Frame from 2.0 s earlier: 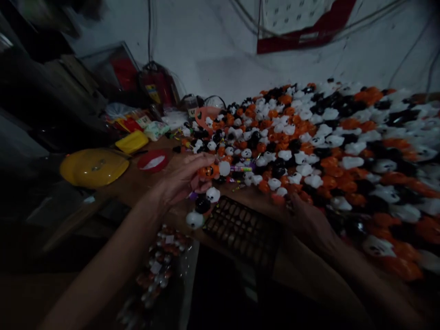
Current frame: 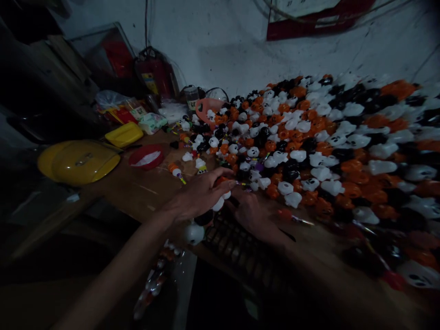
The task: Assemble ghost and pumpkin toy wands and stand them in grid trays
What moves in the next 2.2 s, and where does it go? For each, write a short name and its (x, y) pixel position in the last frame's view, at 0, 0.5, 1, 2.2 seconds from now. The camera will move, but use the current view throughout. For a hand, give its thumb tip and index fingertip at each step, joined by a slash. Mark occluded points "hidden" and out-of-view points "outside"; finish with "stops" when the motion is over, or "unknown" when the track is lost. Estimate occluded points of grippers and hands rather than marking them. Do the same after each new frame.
orange pumpkin toy wand: (221, 183) (229, 190) (229, 185) (229, 185)
left hand: (234, 185)/(234, 175) (230, 192)/(237, 185) (227, 288)/(233, 253) (282, 290)/(266, 253)
right hand: (228, 201)/(224, 200) (227, 202)/(225, 198) (315, 207)/(305, 204) (308, 279)/(303, 268)

